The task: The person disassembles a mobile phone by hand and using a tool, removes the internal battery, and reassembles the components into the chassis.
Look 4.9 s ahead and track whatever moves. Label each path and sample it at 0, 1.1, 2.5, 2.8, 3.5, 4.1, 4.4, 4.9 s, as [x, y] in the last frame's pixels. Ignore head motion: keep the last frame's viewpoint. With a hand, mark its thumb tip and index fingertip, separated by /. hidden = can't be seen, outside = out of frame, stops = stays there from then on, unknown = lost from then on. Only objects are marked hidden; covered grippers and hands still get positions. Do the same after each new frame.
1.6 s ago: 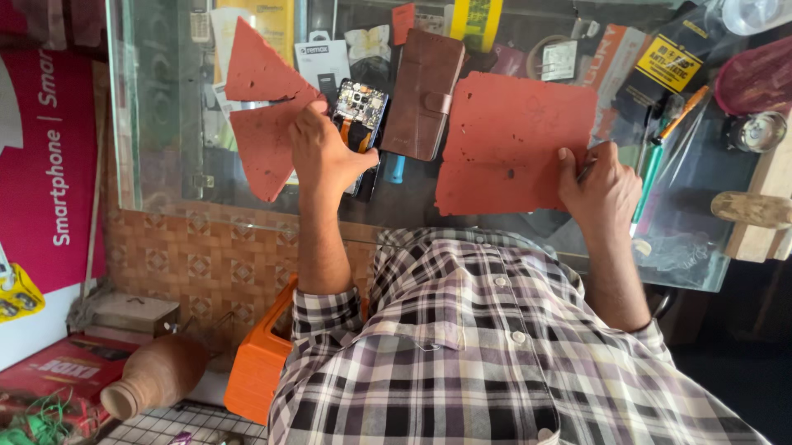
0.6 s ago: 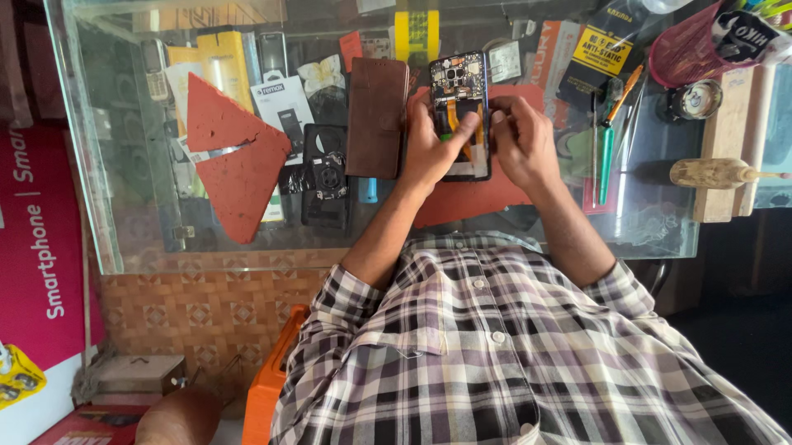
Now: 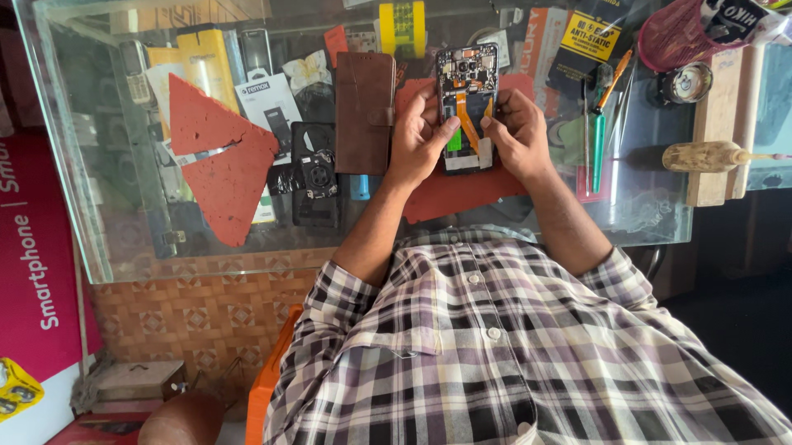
opened smartphone with exposed circuit board: [468, 109] [471, 125] [468, 119] [467, 120] [465, 122] stops
black phone battery with green sticker: [468, 122] [466, 147] [469, 135] [469, 135] [467, 135] stops
left hand: [457, 119]/[446, 80] [461, 123]/[464, 101] [448, 109]/[456, 103] [449, 111]/[454, 110] stops
right hand: [486, 118]/[485, 107] [471, 118]/[474, 110] [505, 106]/[481, 88] [499, 108]/[479, 92] [489, 118]/[477, 103] [486, 120]/[476, 107] [485, 122]/[474, 108] [497, 120]/[475, 111]

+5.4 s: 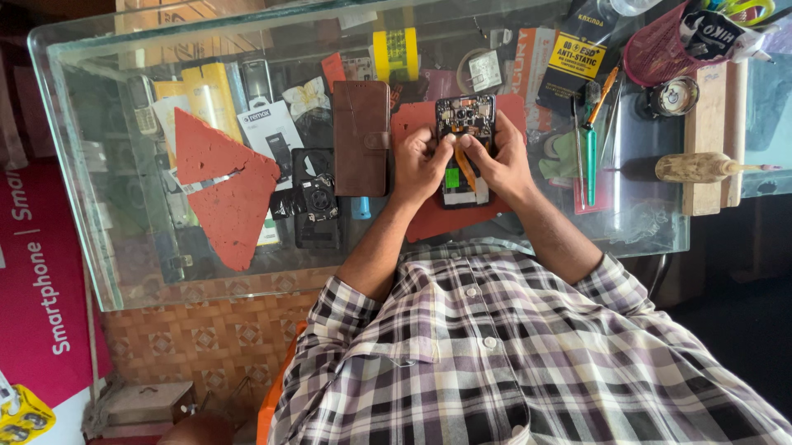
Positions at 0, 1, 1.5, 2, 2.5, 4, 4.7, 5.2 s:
opened smartphone with exposed circuit board: [465, 150] [468, 148] [470, 149] [468, 149] [461, 141] [442, 152] stops
left hand: [452, 137]/[451, 148] [454, 144]/[457, 145] [456, 146]/[459, 149] [453, 142]/[461, 142] [441, 135]/[450, 128] [436, 126]/[437, 128] stops
right hand: [462, 138]/[467, 122] [469, 135]/[467, 127] [460, 138]/[465, 124] [477, 133]/[467, 119] [482, 121]/[476, 93] [473, 145]/[461, 152] [459, 147]/[464, 150] [458, 149]/[464, 153]

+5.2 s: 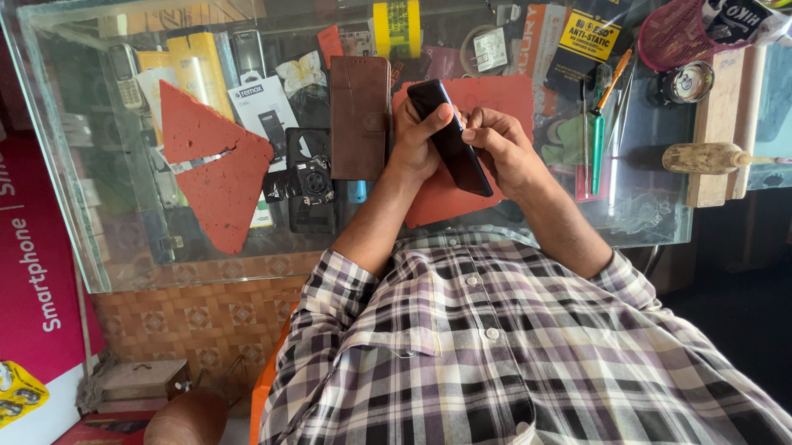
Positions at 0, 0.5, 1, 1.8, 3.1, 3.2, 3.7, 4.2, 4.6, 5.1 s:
opened smartphone with exposed circuit board: [450, 137] [451, 138] [452, 138] [451, 138] [453, 139] [453, 138] [453, 139] [458, 123] [468, 116] [467, 112]
left hand: [447, 109]/[445, 112] [446, 108]/[445, 111] [446, 108]/[445, 113] [446, 109]/[447, 112] [448, 108]/[448, 112] [448, 108]/[449, 112] [447, 109]/[449, 113] [421, 86]/[455, 86] [401, 77]/[450, 79] [449, 93]/[463, 96]
right hand: [470, 132]/[476, 137] [468, 132]/[476, 139] [470, 131]/[477, 138] [469, 133]/[479, 142] [470, 133]/[479, 142] [470, 133]/[480, 142] [469, 135]/[479, 143] [493, 126]/[465, 125] [496, 127]/[485, 117] [481, 128]/[480, 113]

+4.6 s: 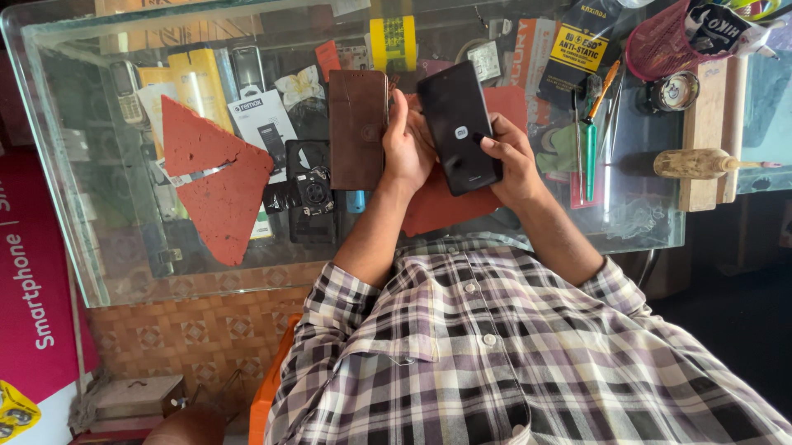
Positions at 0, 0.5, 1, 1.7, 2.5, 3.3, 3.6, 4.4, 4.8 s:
left hand: [393, 92]/[440, 93] [440, 107]/[454, 109] [417, 102]/[444, 107] [438, 104]/[461, 105] [414, 99]/[453, 100] [452, 131]/[447, 95] [449, 128]/[450, 102] [440, 125]/[448, 108] [434, 123]/[444, 118]
right hand: [486, 138]/[475, 129] [472, 139]/[471, 125] [475, 134]/[471, 128] [473, 136]/[460, 125] [489, 127]/[464, 121] [489, 135]/[480, 115] [490, 128]/[479, 117] [501, 121]/[481, 121] [498, 124]/[478, 126]

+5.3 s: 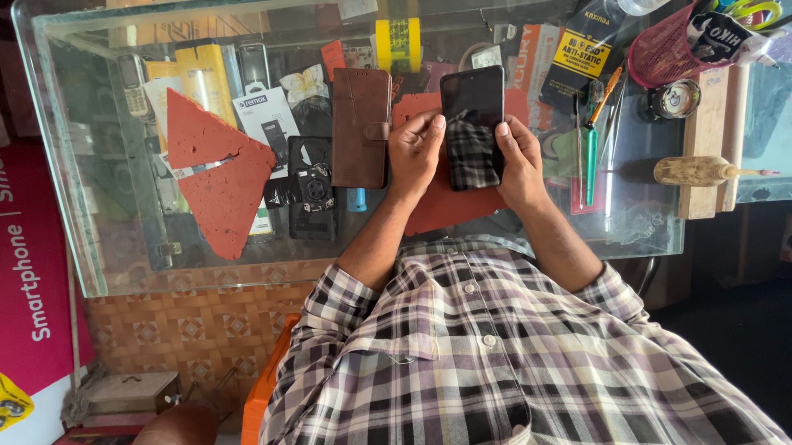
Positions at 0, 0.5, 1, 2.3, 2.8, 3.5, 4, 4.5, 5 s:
opened smartphone with exposed circuit board: [474, 127] [476, 123] [452, 137] [454, 136] [460, 141] [460, 142] [448, 133] [442, 129] [451, 134]
left hand: [441, 120]/[450, 112] [452, 145]/[452, 88] [420, 119]/[469, 110] [409, 118]/[473, 104] [420, 127]/[470, 135] [426, 128]/[473, 142] [426, 116]/[469, 118] [459, 150]/[460, 100] [462, 165]/[453, 101]
right hand: [504, 124]/[483, 123] [492, 145]/[487, 113] [537, 139]/[527, 136] [485, 134]/[491, 128] [477, 130]/[475, 120] [467, 136]/[467, 127] [494, 147]/[498, 147] [492, 145]/[487, 116] [483, 150]/[475, 120]

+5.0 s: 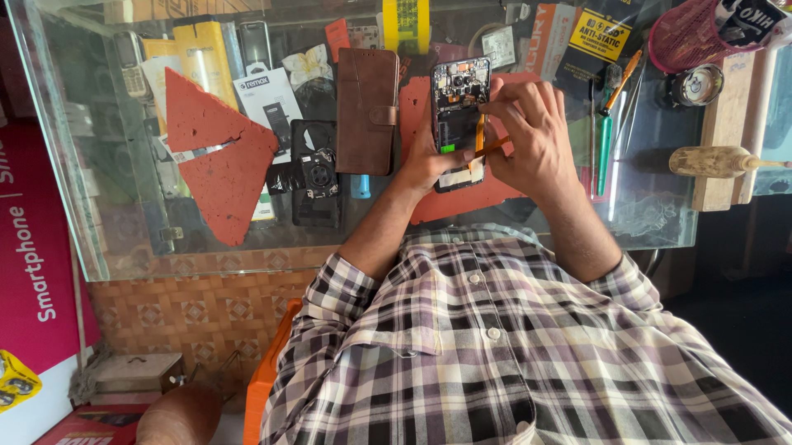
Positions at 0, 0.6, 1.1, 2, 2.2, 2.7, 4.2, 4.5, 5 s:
black phone battery with green sticker: [459, 131] [465, 136] [482, 133] [525, 88] [542, 79] [522, 182] [486, 185] [486, 190] [481, 188]
left hand: [471, 156]/[463, 88] [474, 165]/[466, 87] [430, 95]/[456, 78] [454, 100]/[451, 81] [466, 109]/[459, 91] [497, 167]/[505, 158] [476, 190]/[479, 175] [479, 200]/[477, 187] [480, 198]/[475, 181]
right hand: [493, 140]/[486, 108] [494, 141]/[497, 118] [502, 126]/[504, 111] [551, 92]/[556, 82] [576, 78]/[575, 76] [533, 178]/[530, 152] [511, 180]/[511, 174] stops

